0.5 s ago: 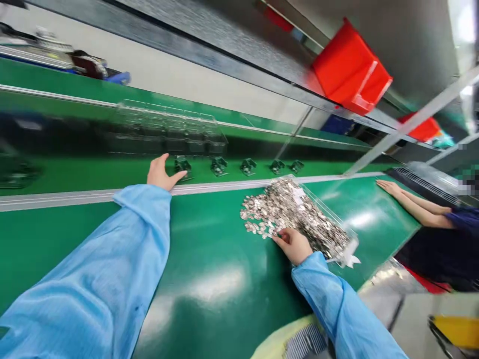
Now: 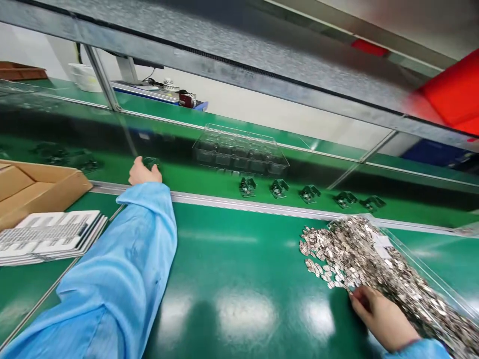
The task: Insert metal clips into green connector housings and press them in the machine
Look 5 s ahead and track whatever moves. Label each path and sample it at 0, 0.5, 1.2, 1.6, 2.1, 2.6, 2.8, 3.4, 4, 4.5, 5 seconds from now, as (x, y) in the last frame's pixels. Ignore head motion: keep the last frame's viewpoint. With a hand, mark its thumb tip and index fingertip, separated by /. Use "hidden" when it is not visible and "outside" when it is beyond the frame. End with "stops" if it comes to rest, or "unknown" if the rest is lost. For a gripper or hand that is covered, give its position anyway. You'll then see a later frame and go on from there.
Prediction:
green connector housing: (150, 164) (188, 211) (265, 304) outside outside outside outside outside outside outside outside
small metal clip: (349, 291) (398, 357) outside hidden outside hidden hidden hidden hidden hidden hidden
right hand: (349, 294)/(358, 303) outside unknown

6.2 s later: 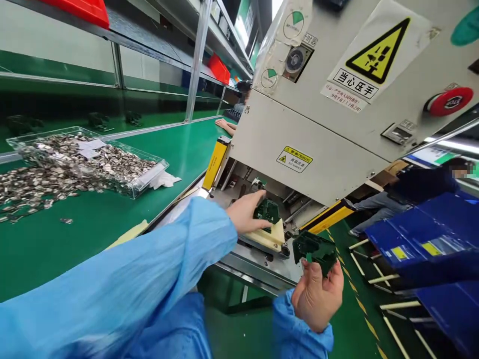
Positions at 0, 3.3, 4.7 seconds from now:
small metal clip: hidden (58, 215) outside
right hand: (314, 258)/(332, 254) (76, 213)/(57, 217) outside

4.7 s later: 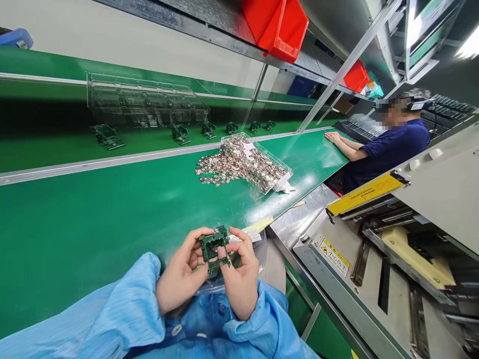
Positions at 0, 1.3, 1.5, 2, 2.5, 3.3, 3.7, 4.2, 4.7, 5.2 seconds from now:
green connector housing: (216, 246) (215, 250) (215, 251) (215, 255) (228, 248) (251, 223) (254, 228) (253, 228) (226, 234) (232, 238)
small metal clip: (223, 255) hidden hidden (215, 257) (228, 251) (252, 226) (254, 230) (253, 230) hidden hidden
left hand: (217, 259)/(213, 234) (213, 254)/(212, 237) (213, 255)/(213, 239) (212, 259)/(212, 242) (231, 255)/(226, 235) (252, 227)/(246, 215) (252, 233)/(249, 219) (251, 232)/(249, 217) (227, 238)/(223, 224) (226, 244)/(228, 227)
right hand: (222, 249)/(221, 254) (221, 251)/(223, 252) (223, 255)/(220, 255) (219, 253)/(226, 257) (252, 259)/(247, 261) (254, 234)/(248, 243) (252, 241)/(245, 249) (240, 250)/(235, 256) (249, 252)/(244, 248) (231, 239)/(230, 242)

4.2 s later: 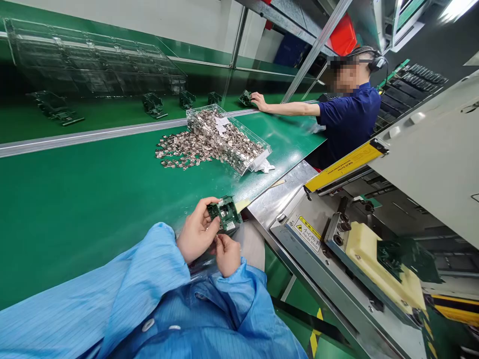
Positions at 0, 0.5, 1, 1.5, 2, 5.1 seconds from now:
green connector housing: (225, 213) (182, 225) (179, 231) (191, 239) (428, 337) hidden
left hand: (221, 219)/(219, 202) (188, 230)/(186, 213) (188, 236)/(190, 217) (194, 242)/(195, 223) (319, 269)/(330, 237) unknown
right hand: (215, 236)/(210, 242) (215, 242)/(210, 238) (193, 231)/(192, 233) (203, 238)/(208, 239) (374, 327)/(384, 281) (191, 171)/(189, 172)

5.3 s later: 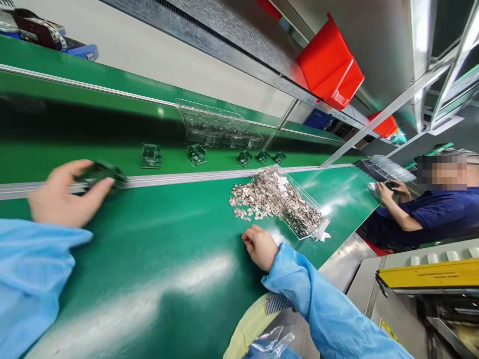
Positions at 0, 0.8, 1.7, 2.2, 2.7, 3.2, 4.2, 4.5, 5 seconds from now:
green connector housing: (103, 177) (184, 255) (237, 301) (267, 342) (261, 338) (260, 344) (311, 287) (299, 295) (299, 295)
small metal clip: hidden (230, 271) (275, 329) (270, 335) (265, 341) (260, 347) (313, 293) (300, 302) (299, 301)
left hand: (112, 181)/(88, 161) (183, 280)/(191, 228) (244, 328)/(231, 283) (263, 354)/(268, 318) (259, 343)/(258, 315) (258, 348)/(262, 320) (319, 303)/(307, 280) (306, 306)/(292, 281) (303, 304)/(292, 280)
right hand: (249, 242)/(241, 242) (232, 275)/(234, 270) (280, 337)/(275, 335) (271, 346)/(271, 357) (271, 342)/(271, 348) (264, 347)/(279, 347) (299, 305)/(286, 317) (290, 304)/(278, 321) (284, 305)/(271, 316)

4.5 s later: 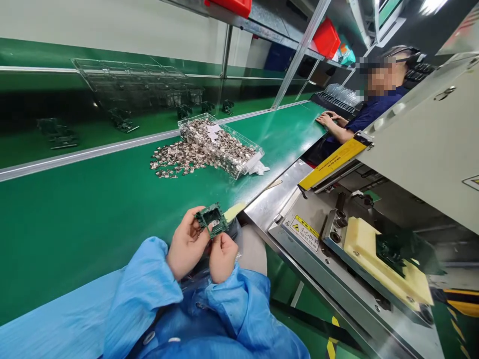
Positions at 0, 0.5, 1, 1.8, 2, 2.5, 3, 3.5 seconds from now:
green connector housing: (213, 219) (214, 220) (221, 220) (224, 219) (223, 220) (200, 234) (204, 240) (237, 269)
small metal clip: (213, 224) (214, 224) (221, 222) (224, 220) (223, 220) (199, 236) hidden hidden
left hand: (217, 225)/(208, 211) (216, 225)/(209, 211) (217, 226)/(217, 209) (219, 225)/(219, 209) (220, 224)/(219, 208) (196, 240)/(196, 223) (198, 248)/(200, 230) (230, 280)/(241, 243)
right hand: (216, 230)/(211, 246) (216, 233)/(209, 245) (217, 234)/(211, 240) (219, 236)/(210, 241) (214, 242)/(212, 252) (221, 245)/(217, 243) (203, 240)/(204, 246) (240, 315)/(251, 249)

